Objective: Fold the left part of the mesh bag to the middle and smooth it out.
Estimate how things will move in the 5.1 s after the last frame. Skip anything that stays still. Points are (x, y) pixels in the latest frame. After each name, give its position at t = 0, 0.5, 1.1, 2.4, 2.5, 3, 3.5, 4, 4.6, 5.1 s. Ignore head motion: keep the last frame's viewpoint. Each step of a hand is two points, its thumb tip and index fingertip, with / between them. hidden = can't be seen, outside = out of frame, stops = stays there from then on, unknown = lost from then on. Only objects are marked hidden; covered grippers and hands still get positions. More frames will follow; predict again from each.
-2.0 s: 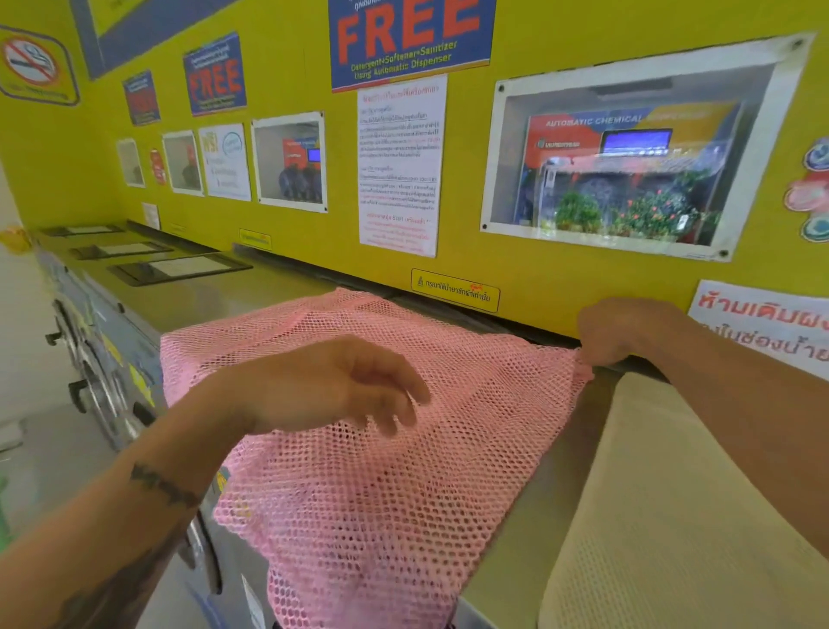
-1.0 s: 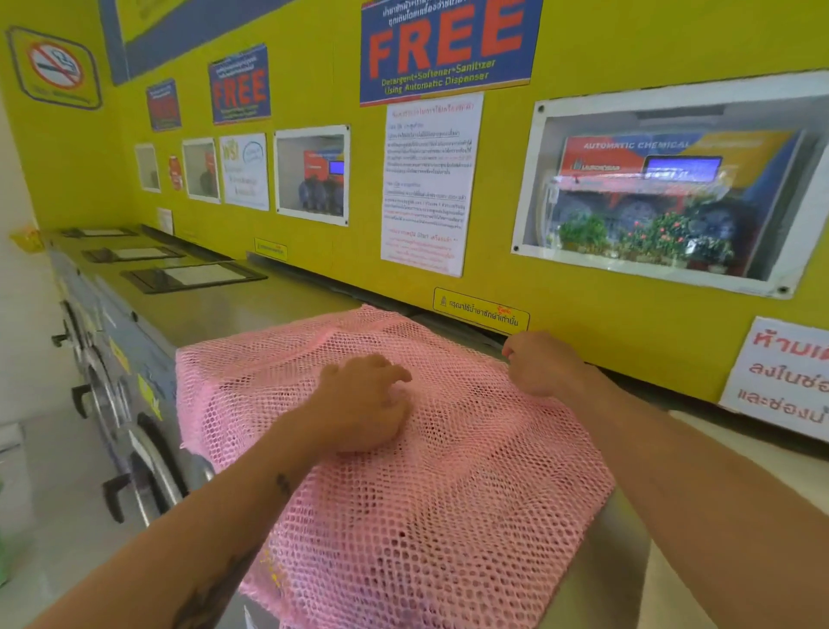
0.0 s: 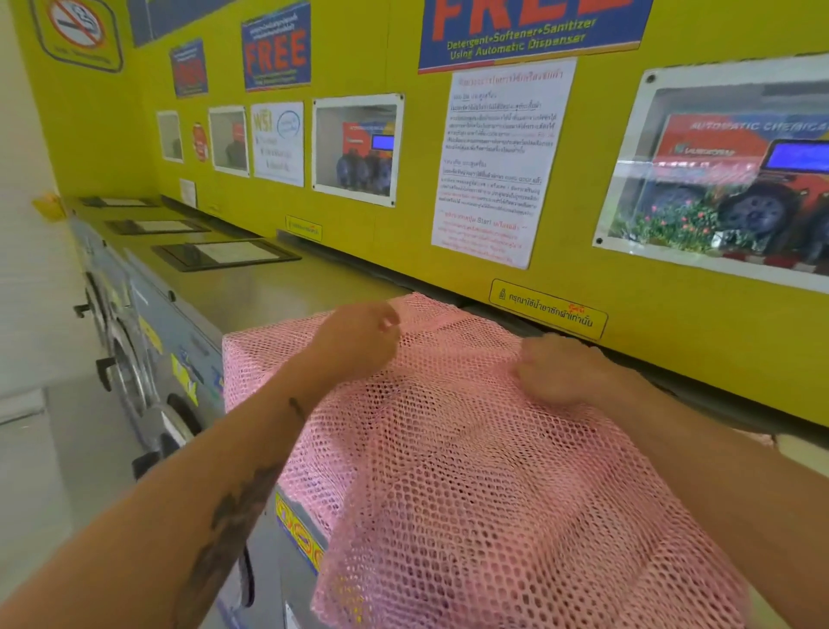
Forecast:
pink mesh laundry bag: (460, 454) (415, 425) (451, 456) (397, 451) (387, 452) (358, 391) (331, 377) (330, 390) (359, 377) (334, 347)
left hand: (400, 324)/(401, 321) (314, 335)/(309, 321) (385, 325)/(402, 318) (523, 453)/(579, 399) (504, 442)/(583, 421) (298, 370)/(302, 396) (240, 293)/(261, 279) (342, 339)/(347, 320) (396, 331)/(400, 328) (484, 315)/(501, 316)
right hand: (503, 363)/(522, 359) (366, 346)/(392, 328) (518, 386)/(521, 359) (620, 432)/(602, 410) (608, 383)/(592, 373) (466, 258)/(457, 269) (402, 271)/(404, 255) (405, 300)/(416, 306) (451, 336)/(468, 326) (565, 357)/(563, 338)

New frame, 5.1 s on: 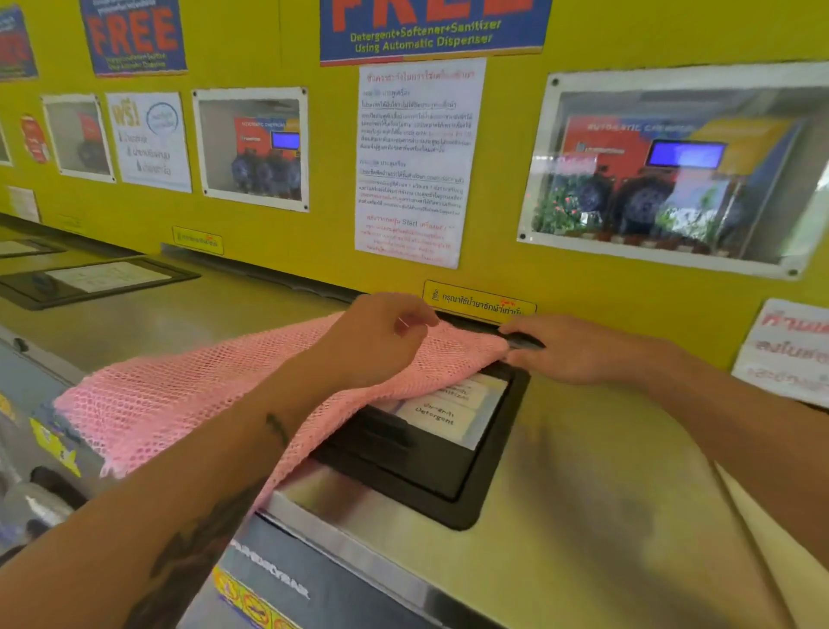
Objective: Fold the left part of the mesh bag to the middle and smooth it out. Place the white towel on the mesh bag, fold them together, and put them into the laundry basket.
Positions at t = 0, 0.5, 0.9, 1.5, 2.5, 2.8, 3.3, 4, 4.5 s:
pink mesh laundry bag: (266, 383) (276, 406) (276, 406) (276, 406) (276, 406) (276, 406) (304, 390) (262, 417) (303, 348)
white towel: (790, 558) (790, 558) outside (646, 529) (299, 417) (296, 410) (314, 382) (344, 344) (317, 335)
left hand: (433, 324)/(450, 323) outside/(815, 523) (760, 564)/(800, 507) (491, 404)/(529, 400) (69, 393)/(133, 362) (91, 493)/(140, 389) (118, 455)/(152, 390) (140, 413)/(140, 434) (220, 255)/(233, 231)
right hand: (513, 355)/(505, 334) outside/(798, 401) outside/(793, 432) (703, 434)/(673, 419) (283, 390)/(297, 377) (139, 478)/(201, 439) (173, 484)/(154, 408) (393, 395)/(348, 384) (370, 278)/(353, 247)

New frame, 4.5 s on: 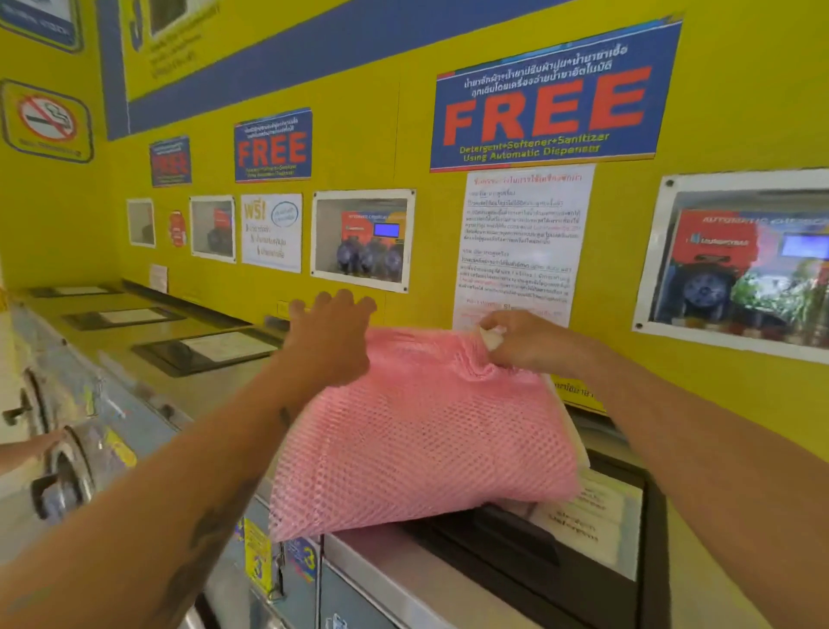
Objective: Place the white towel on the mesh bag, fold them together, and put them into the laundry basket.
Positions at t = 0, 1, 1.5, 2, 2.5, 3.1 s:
pink mesh laundry bag: (421, 434) (429, 457) (412, 497) (277, 619) outside outside
white towel: (434, 421) (494, 493) (467, 612) outside hidden hidden
left hand: (362, 344)/(371, 321) (353, 423)/(350, 402) (357, 507)/(321, 447) outside/(108, 563) outside outside
right hand: (495, 369)/(475, 337) (451, 415)/(448, 383) (461, 471)/(440, 413) (364, 521)/(322, 443) outside outside

